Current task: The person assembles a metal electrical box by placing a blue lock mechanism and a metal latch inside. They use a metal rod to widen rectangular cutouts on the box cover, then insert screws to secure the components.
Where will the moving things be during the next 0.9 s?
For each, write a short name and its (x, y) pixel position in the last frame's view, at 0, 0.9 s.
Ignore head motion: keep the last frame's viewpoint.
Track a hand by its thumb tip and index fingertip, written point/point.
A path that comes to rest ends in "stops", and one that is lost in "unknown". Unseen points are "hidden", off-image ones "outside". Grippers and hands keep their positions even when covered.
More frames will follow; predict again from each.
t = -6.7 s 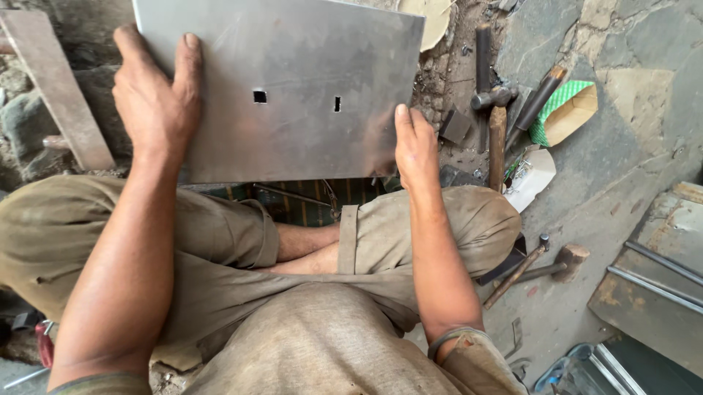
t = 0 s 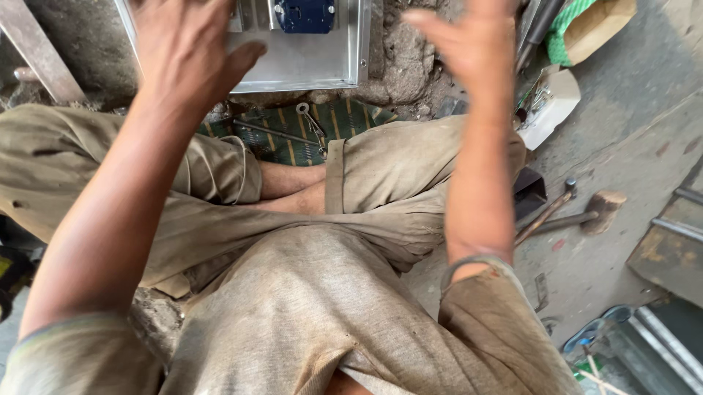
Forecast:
right hand: (410, 25)/outside (453, 95)/(460, 81)

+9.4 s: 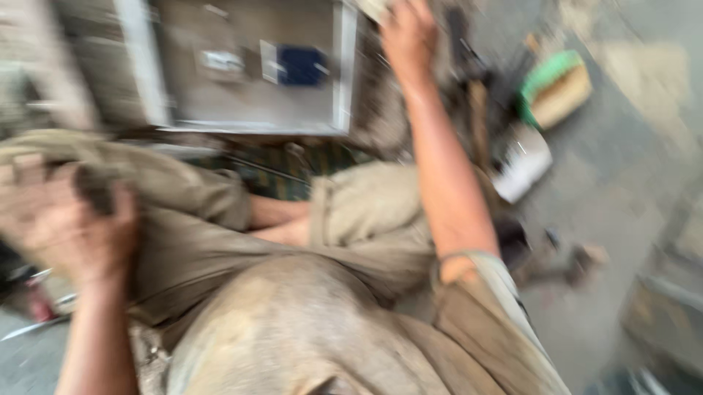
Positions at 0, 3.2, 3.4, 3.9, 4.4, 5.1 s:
left hand: (117, 194)/(80, 183) (135, 202)/(108, 188) (142, 210)/(112, 187) (163, 221)/(141, 196) stops

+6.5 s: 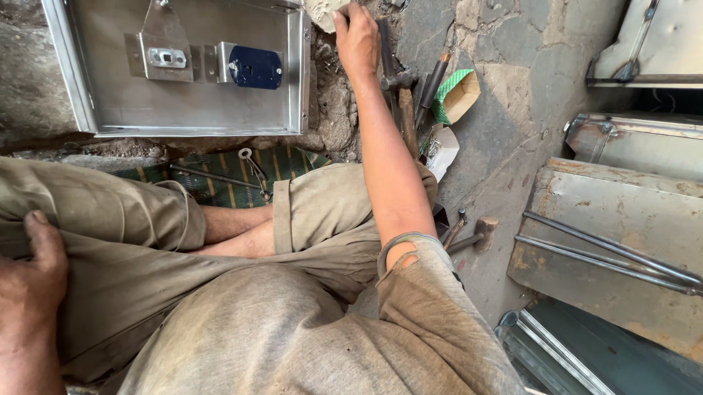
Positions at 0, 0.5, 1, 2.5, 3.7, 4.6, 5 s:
small thin metal applicator strip: hidden hidden hidden (228, 57) (245, 35) (342, 6) (292, 32)
left hand: (39, 247)/(17, 259) (37, 247)/(8, 251) (34, 248)/(7, 252) (83, 251)/(40, 225) (76, 251)/(35, 226) (35, 261)/(7, 263) (38, 244)/outside
right hand: outside (332, 3)/(338, 1) (330, 3)/(336, 2) (235, 65)/(238, 64) (261, 43)/(277, 23) outside (335, 1)/outside

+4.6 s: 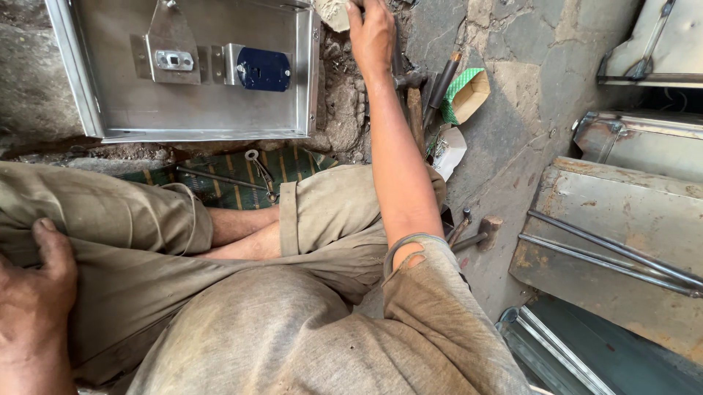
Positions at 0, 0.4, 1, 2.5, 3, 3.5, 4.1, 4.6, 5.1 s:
small thin metal applicator strip: (354, 3) (302, 30) (216, 73) hidden hidden hidden (171, 58) (182, 56) (182, 53)
left hand: (43, 261)/(16, 262) (47, 246)/outside (35, 255)/outside (36, 257)/outside (39, 243)/outside (53, 245)/(4, 224) (81, 232)/(28, 211) (102, 231)/(63, 208) (100, 233)/(63, 203)
right hand: outside outside (223, 76)/(231, 76) (294, 46)/(309, 30) unknown

